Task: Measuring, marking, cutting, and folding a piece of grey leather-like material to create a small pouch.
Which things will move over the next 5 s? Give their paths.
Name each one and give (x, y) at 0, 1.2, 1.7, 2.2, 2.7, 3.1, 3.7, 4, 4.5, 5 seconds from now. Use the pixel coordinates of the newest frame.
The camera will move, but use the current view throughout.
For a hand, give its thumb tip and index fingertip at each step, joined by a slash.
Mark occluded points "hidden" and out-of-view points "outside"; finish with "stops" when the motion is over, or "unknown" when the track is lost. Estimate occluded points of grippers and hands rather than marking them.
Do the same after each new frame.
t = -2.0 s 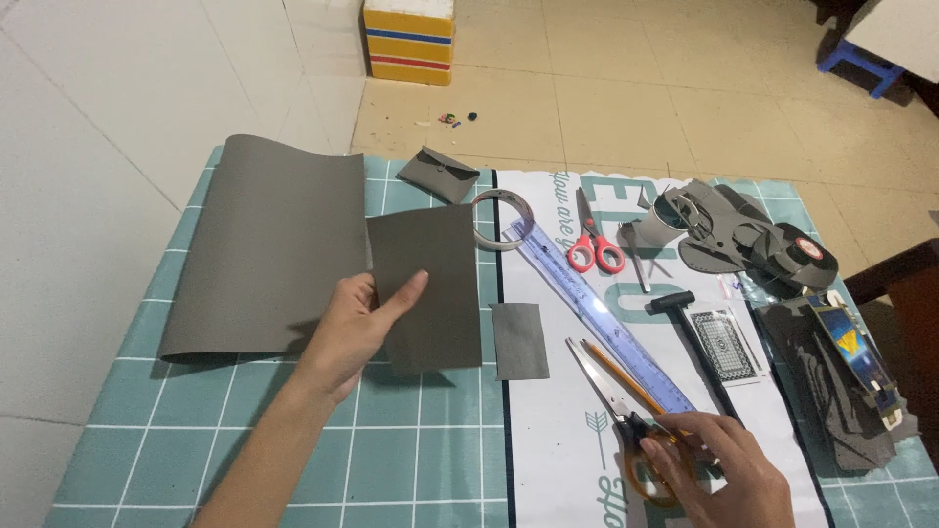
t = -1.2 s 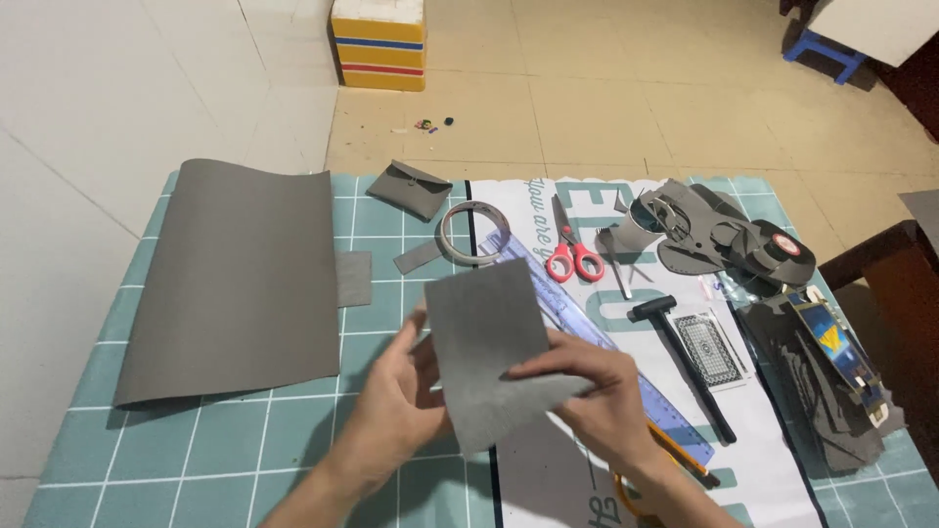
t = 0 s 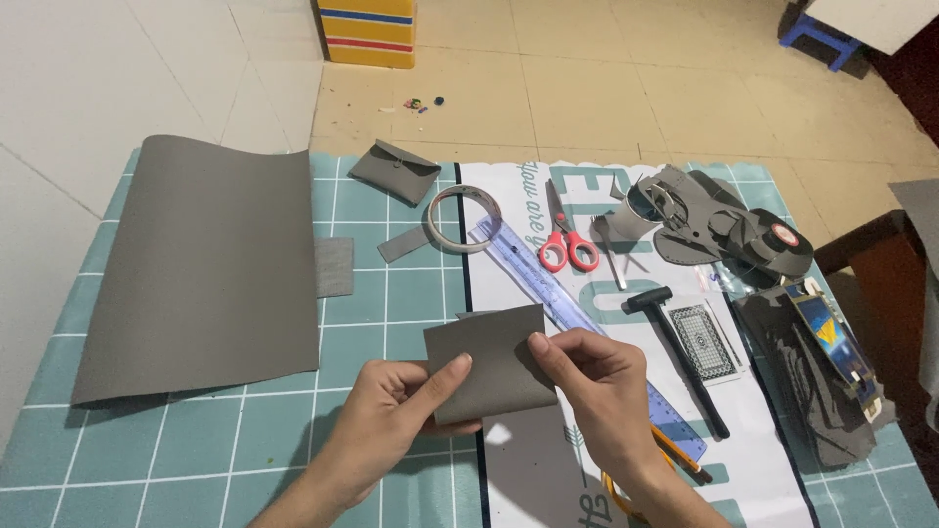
large grey leather rectangle (pouch body): (490, 364) (491, 361) (474, 342) (469, 338) (463, 344) (462, 342) (462, 339) (457, 344) (456, 346) (445, 337)
left hand: (466, 358)/(461, 407) (474, 374)/(482, 353) (454, 357)/(467, 325) (456, 359)/(470, 334) (467, 365)/(482, 346) (459, 357)/(481, 340) (446, 341)/(475, 337) (470, 370)/(482, 344) (468, 367)/(482, 344) (458, 356)/(471, 335)
right hand: (537, 341)/(531, 364) (513, 373)/(518, 313) (507, 367)/(504, 349) (511, 354)/(504, 342) (510, 354)/(507, 345) (512, 358)/(516, 342) (514, 354)/(516, 340) (509, 362)/(510, 346) (510, 358)/(508, 350) (499, 370)/(497, 349)

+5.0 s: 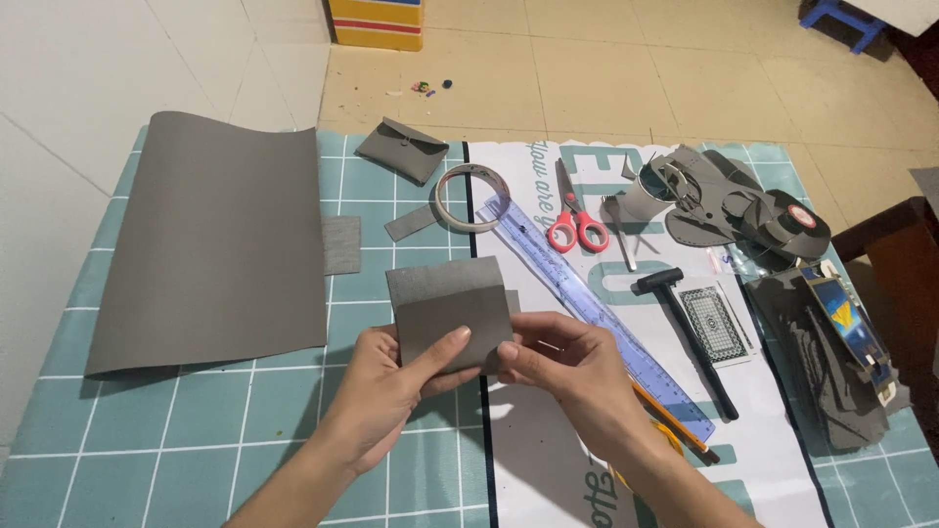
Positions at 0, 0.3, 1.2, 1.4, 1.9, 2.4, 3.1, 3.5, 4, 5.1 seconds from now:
large grey leather rectangle (pouch body): (450, 315) (452, 317) (388, 280) (402, 297) (418, 301) (440, 286) (458, 306) (456, 305) (474, 326) (483, 347)
small grey leather rectangle: (512, 309) (512, 309) (512, 309) (512, 309) (493, 335) (459, 330) (450, 341) (444, 333) (462, 343) (482, 366)
left hand: (464, 333)/(477, 314) (463, 330)/(480, 313) (393, 283)/(374, 310) (403, 292)/(402, 295) (414, 294)/(417, 302) (412, 301)/(448, 292) (394, 294)/(451, 284) (462, 336)/(474, 297) (473, 341)/(484, 324) (495, 369)/(496, 346)
right hand: (505, 349)/(503, 328) (507, 345)/(506, 342) (546, 322)/(543, 291) (513, 344)/(516, 292) (502, 364)/(521, 325) (516, 330)/(504, 322) (494, 361)/(472, 351) (501, 360)/(472, 334) (513, 336)/(536, 299) (530, 337)/(521, 327)

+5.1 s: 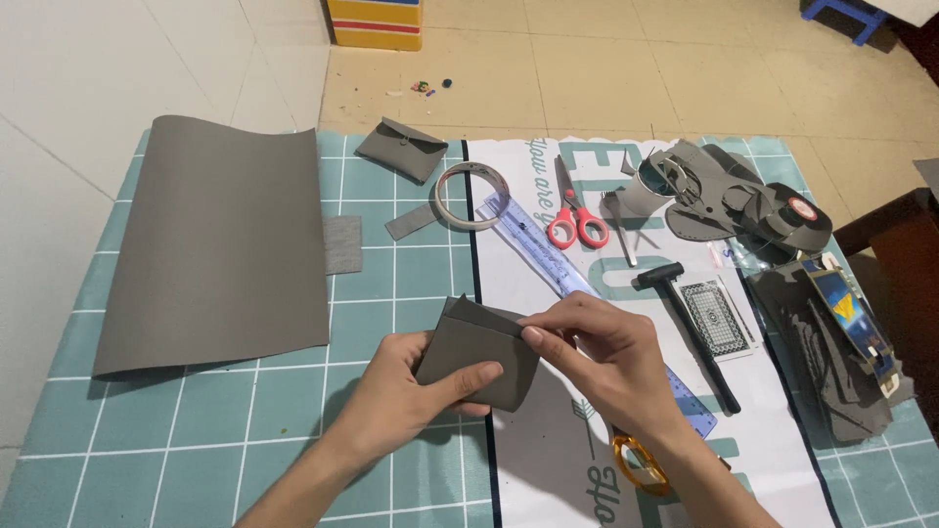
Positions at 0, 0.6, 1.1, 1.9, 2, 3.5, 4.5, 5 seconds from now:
large grey leather rectangle (pouch body): (483, 345) (485, 347) (483, 348) (483, 372) (483, 372) (486, 340) stops
small grey leather rectangle: (474, 362) (476, 365) (475, 365) (474, 387) (474, 387) (471, 355) stops
left hand: (495, 367)/(496, 344) (499, 376)/(500, 352) (498, 373)/(502, 347) (499, 389)/(500, 393) (501, 391)/(501, 394) (482, 353)/(486, 328) stops
right hand: (529, 334)/(521, 325) (523, 333)/(520, 323) (524, 333)/(521, 320) (507, 360)/(502, 350) (508, 363)/(499, 358) (519, 335)/(510, 325) (517, 340)/(512, 308) (516, 342)/(519, 307)

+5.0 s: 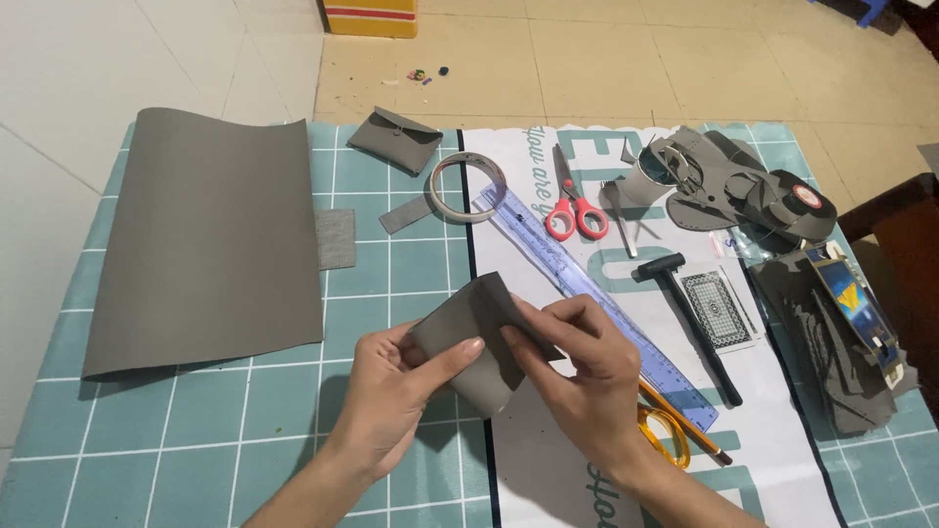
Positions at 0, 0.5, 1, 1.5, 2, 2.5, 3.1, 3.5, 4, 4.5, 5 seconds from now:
large grey leather rectangle (pouch body): (478, 337) (481, 320) (481, 313) (474, 321) (472, 329) (482, 320) (489, 310) (466, 316) stops
small grey leather rectangle: (464, 353) (464, 341) (463, 337) (456, 345) (446, 349) (464, 339) (471, 325) (449, 328) stops
left hand: (476, 345)/(478, 325) (468, 338)/(469, 320) (459, 332)/(461, 314) (442, 318)/(464, 319) (444, 313)/(460, 338) (425, 310)/(469, 298) (466, 334)/(472, 305) (437, 312)/(456, 308) (446, 318)/(461, 314) stops
right hand: (513, 337)/(516, 301) (501, 336)/(512, 274) (502, 344)/(512, 354) (494, 350)/(497, 354) (487, 366)/(489, 375) (496, 357)/(506, 370) (501, 346)/(505, 360) (508, 338)/(515, 307) (506, 338)/(504, 340) stops

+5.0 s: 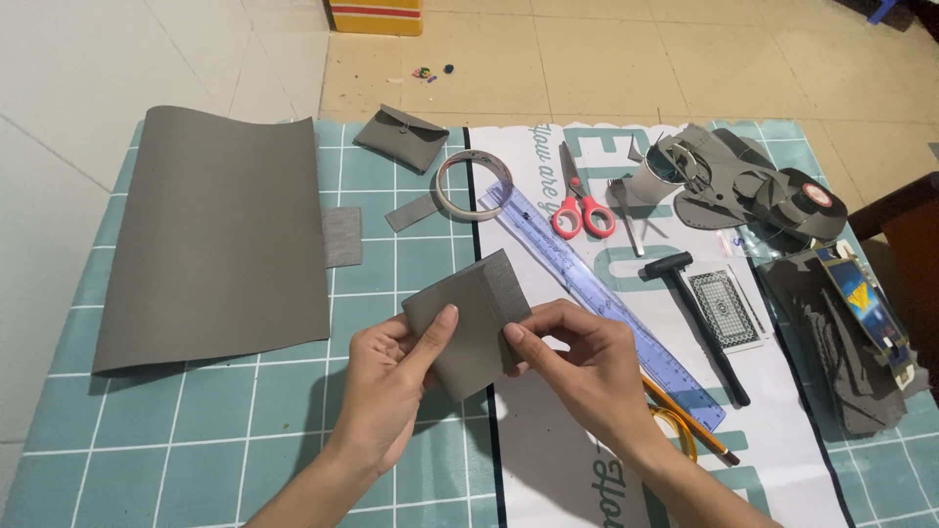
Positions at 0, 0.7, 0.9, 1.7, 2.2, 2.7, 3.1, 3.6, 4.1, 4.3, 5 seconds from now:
large grey leather rectangle (pouch body): (471, 318) (477, 322) (471, 325) (501, 307) (499, 318) (477, 316) (463, 332) (455, 337) (460, 339) (460, 340) (448, 349)
small grey leather rectangle: (459, 331) (460, 332) (452, 336) (483, 319) (481, 331) (464, 337) (454, 348) (448, 352) (451, 354) (452, 355) (439, 359)
left hand: (450, 315)/(465, 310) (464, 321)/(471, 303) (468, 327)/(472, 312) (483, 341)/(488, 324) (481, 337)/(484, 316) (459, 321)/(474, 326) (456, 325)/(469, 336) (454, 328)/(470, 327) (458, 332)/(475, 336) (461, 330)/(475, 344) (455, 327)/(458, 336)
right hand: (510, 333)/(509, 343) (499, 359)/(519, 313) (492, 366)/(508, 322) (522, 333)/(540, 331) (517, 343)/(546, 340) (503, 342)/(501, 291) (512, 343)/(497, 298) (509, 349)/(486, 313) (509, 353)/(487, 316) (512, 351)/(489, 316) (499, 370)/(475, 325)

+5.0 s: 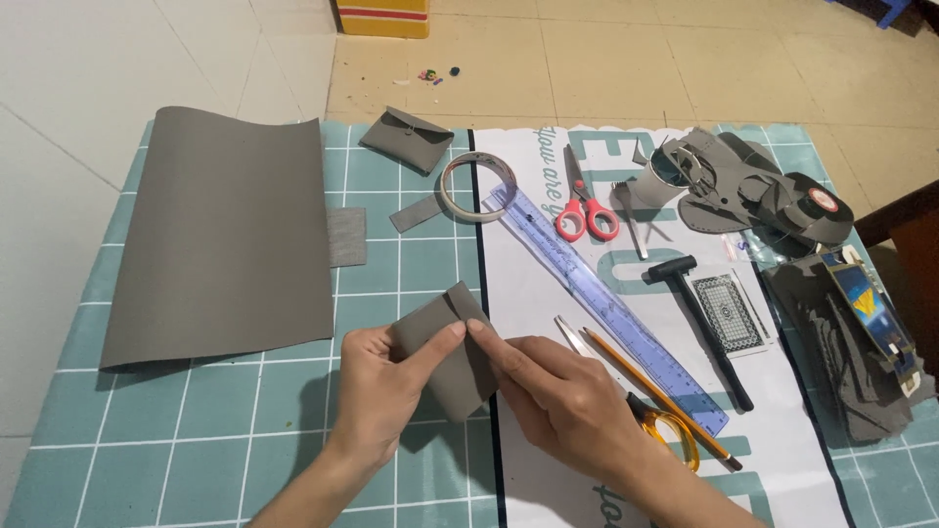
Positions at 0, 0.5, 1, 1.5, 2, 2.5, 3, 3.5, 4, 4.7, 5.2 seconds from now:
large grey leather rectangle (pouch body): (450, 348) (468, 374) (470, 371) (483, 386) (488, 382) (459, 356) (458, 357) (454, 351) (446, 343) (464, 340) (468, 346)
small grey leather rectangle: (442, 358) (456, 382) (465, 387) (474, 393) (477, 387) (447, 362) (446, 363) (444, 357) (436, 349) (447, 347) (450, 351)
left hand: (458, 326)/(461, 336) (483, 358)/(440, 391) (479, 393)/(488, 365) (501, 379)/(485, 386) (506, 375)/(488, 392) (475, 344)/(475, 345) (474, 344)/(474, 354) (469, 336)/(462, 351) (460, 327)/(459, 332) (464, 334)/(470, 330) (466, 337)/(473, 330)
right hand: (501, 369)/(477, 324) (512, 349)/(514, 366) (509, 369)/(506, 364) (514, 350)/(524, 361) (513, 345)/(525, 357) (498, 349)/(501, 379) (494, 363)/(512, 410) (498, 353)/(512, 405) (490, 364)/(501, 416) (523, 338)/(515, 327) (517, 339)/(497, 338)

